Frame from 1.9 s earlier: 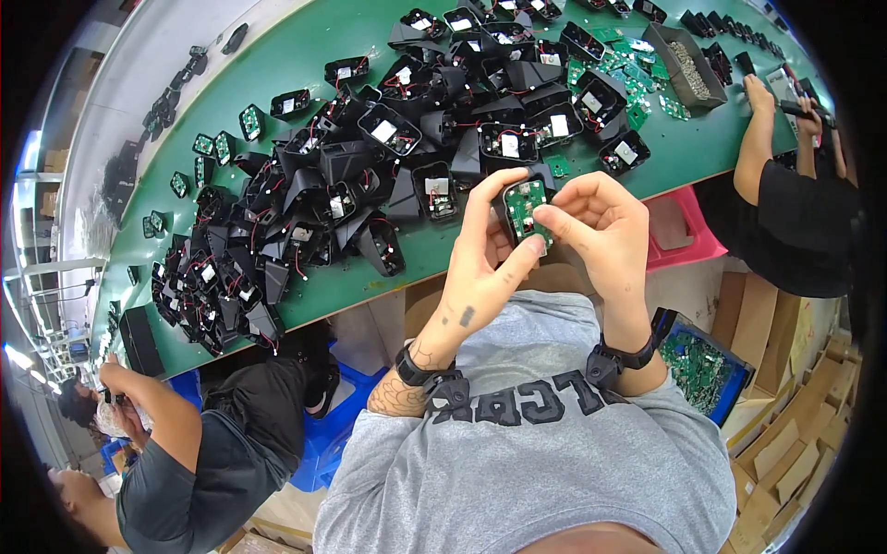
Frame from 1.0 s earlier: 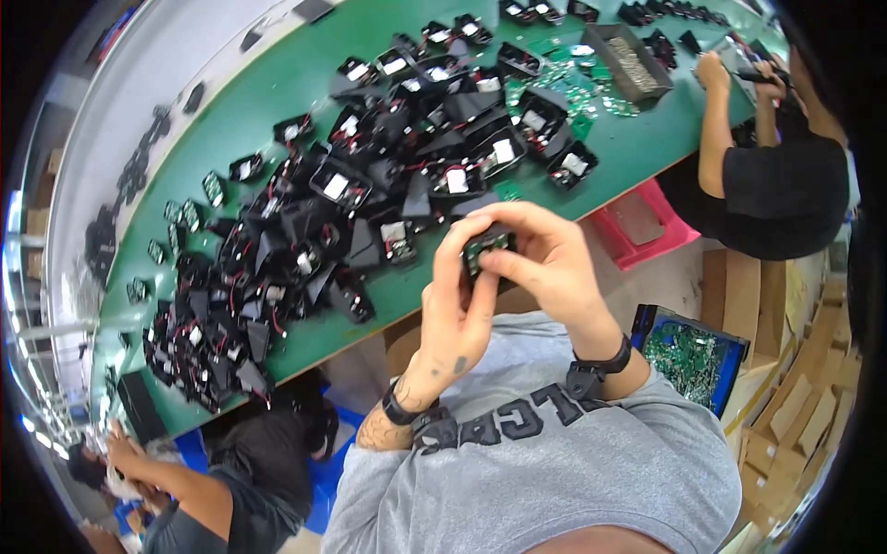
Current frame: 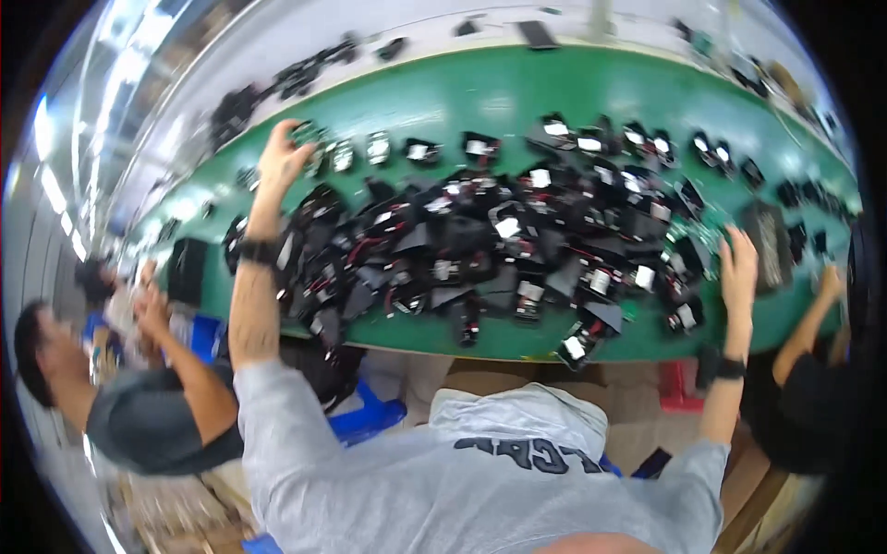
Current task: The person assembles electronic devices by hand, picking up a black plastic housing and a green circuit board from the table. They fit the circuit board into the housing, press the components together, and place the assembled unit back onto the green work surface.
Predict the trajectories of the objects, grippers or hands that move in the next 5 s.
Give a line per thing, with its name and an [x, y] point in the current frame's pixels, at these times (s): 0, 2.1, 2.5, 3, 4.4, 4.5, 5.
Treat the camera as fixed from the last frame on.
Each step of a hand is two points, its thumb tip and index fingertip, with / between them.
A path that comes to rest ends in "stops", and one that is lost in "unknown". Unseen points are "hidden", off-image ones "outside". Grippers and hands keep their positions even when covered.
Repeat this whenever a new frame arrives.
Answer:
black housing with fitted green circuit board: [305, 134] [402, 197] stops
black plastic housing: [421, 151] [512, 328] [567, 365] [571, 372] [582, 360] [579, 357] [571, 356]
green circuit board: hidden [673, 333] [628, 400] [613, 406] [593, 361] [590, 361] [586, 355]
left hand: [310, 147]/[298, 128] [469, 322]/[501, 262] [550, 384]/[574, 336] [565, 390]/[578, 343] [584, 375]/[582, 323] [582, 370]/[579, 322] [581, 367]/[578, 329]
right hand: [724, 244]/[729, 226] [703, 324]/[707, 299] [652, 378]/[648, 358] [637, 384]/[633, 368] [602, 375]/[616, 346] stops

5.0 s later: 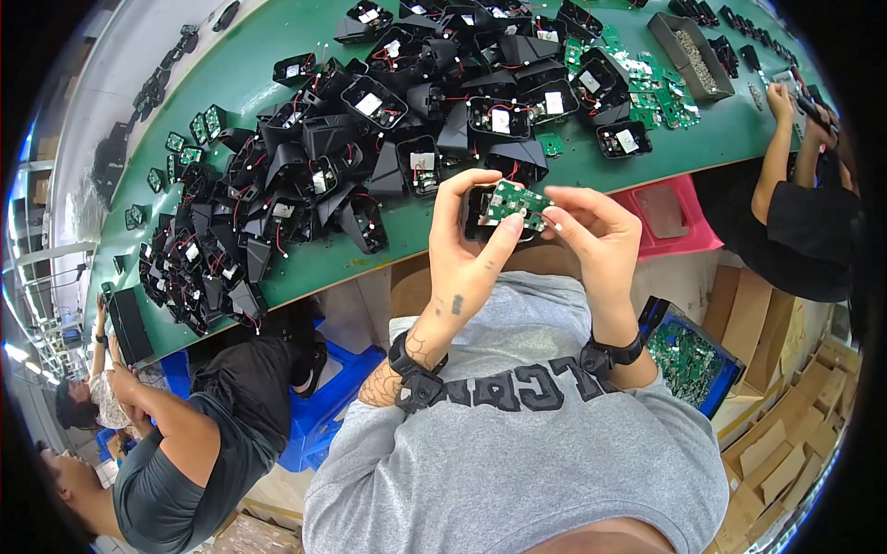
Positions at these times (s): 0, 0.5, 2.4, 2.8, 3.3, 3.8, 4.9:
black plastic housing: [496, 212] [492, 216] [491, 211] [501, 211] [515, 206] [521, 204] [523, 189]
green circuit board: [517, 206] [512, 207] [525, 214] [527, 220] [518, 209] [519, 214] [521, 187]
left hand: [516, 222]/[492, 178] [514, 213]/[497, 179] [517, 236]/[485, 176] [512, 223]/[514, 182] [526, 231]/[507, 157] [518, 229]/[495, 150] [516, 213]/[505, 150]
right hand: [550, 219]/[550, 192] [539, 229]/[535, 205] [537, 226]/[539, 214] [541, 234]/[537, 217] [535, 224]/[556, 208] [542, 216]/[527, 153] [528, 188]/[523, 151]

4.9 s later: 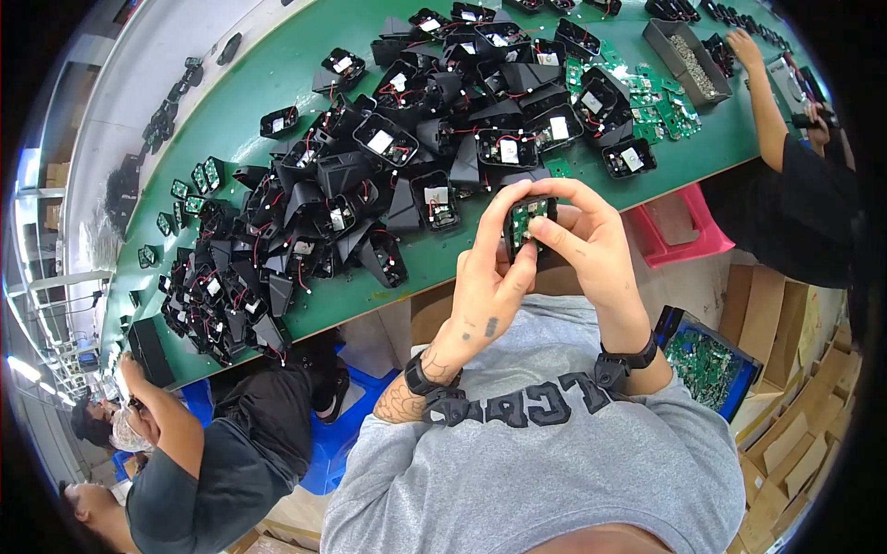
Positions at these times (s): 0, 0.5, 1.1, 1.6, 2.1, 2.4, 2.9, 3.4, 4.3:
black plastic housing: [531, 226] [310, 189] [246, 141] [236, 149] [220, 163] stops
green circuit board: [529, 224] [310, 184] [245, 139] [234, 148] [217, 163] stops
black plastic housing: [279, 122] [279, 122] [279, 122] [255, 115] [417, 237] [483, 260] [500, 252] [506, 241] [499, 239]
green circuit board: hidden hidden [687, 122] [700, 131] [580, 213] [567, 236] [525, 244] [522, 242] [520, 230]
left hand: [526, 247]/[511, 186] [325, 208]/[290, 153] [246, 146]/[237, 129] [266, 132]/[253, 112] [381, 254]/[425, 192] [478, 272]/[459, 221] [513, 262]/[492, 201] [523, 257]/[507, 202] [518, 240]/[487, 203]
right hand: [536, 224]/[529, 187] [680, 136]/[675, 126] [686, 135]/[689, 129] [705, 141]/[705, 140] [577, 206]/[564, 207] [564, 240]/[542, 242] [543, 244]/[541, 225] stops

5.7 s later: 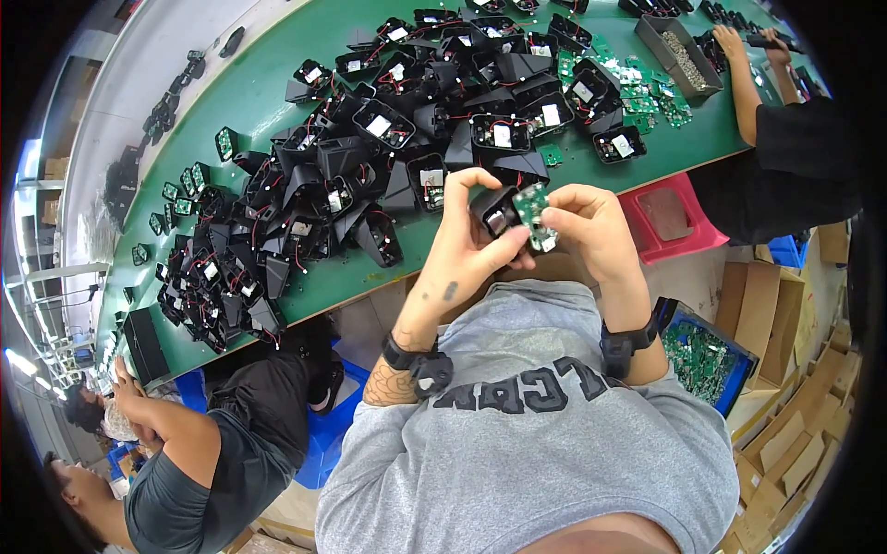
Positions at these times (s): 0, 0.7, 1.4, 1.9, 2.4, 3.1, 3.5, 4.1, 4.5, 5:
black plastic housing: [500, 215] [515, 205] [519, 176] [515, 206] [362, 252] [244, 195] [256, 118] [240, 117] [217, 115] [217, 115]
green circuit board: [535, 217] [517, 209] [518, 175] [522, 224] hidden hidden [256, 117] [239, 115] [214, 114] [214, 114]
black plastic housing: [297, 91] [297, 91] [297, 91] [297, 91] [297, 91] [297, 91] [297, 91] [262, 94] [300, 145] [357, 170]
green circuit board: hidden hidden hidden hidden hidden [673, 108] [680, 111] [695, 106] [594, 130] [462, 206]
left hand: [521, 234]/[494, 184] [525, 231]/[507, 170] [523, 207]/[516, 145] [498, 223]/[483, 168] [371, 254]/[335, 245] [268, 209]/[228, 190] [261, 120]/[250, 121] [262, 95]/[270, 101] [314, 180]/[294, 134] [384, 197]/[340, 159]
right hand: [543, 216]/[538, 204] [536, 224]/[555, 213] [528, 189]/[514, 146] [539, 212]/[526, 164] [679, 115]/[692, 108] [676, 110]/[686, 113] [687, 105]/[690, 105] [706, 108]/[703, 106] [609, 138]/[593, 125] [487, 194]/[475, 196]

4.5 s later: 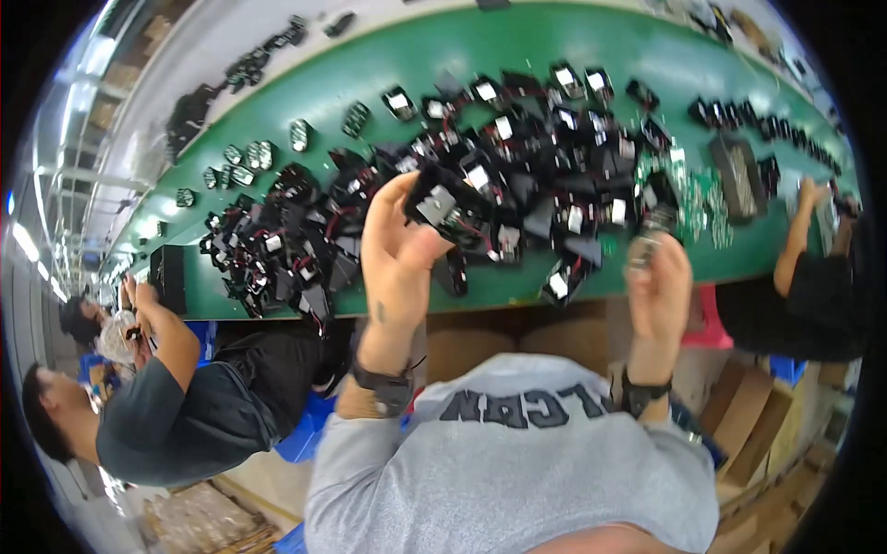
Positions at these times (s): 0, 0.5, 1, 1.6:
black plastic housing: [449, 208] [474, 231] [497, 233] [510, 246]
green circuit board: [649, 241] [535, 277] [532, 269] [527, 257]
left hand: [432, 225]/[417, 172] [480, 254]/[447, 205] [494, 250]/[488, 208] [529, 276]/[510, 214]
right hand: [658, 251]/[649, 236] [557, 276]/[546, 273] [552, 259]/[544, 248] [542, 284]/[548, 260]

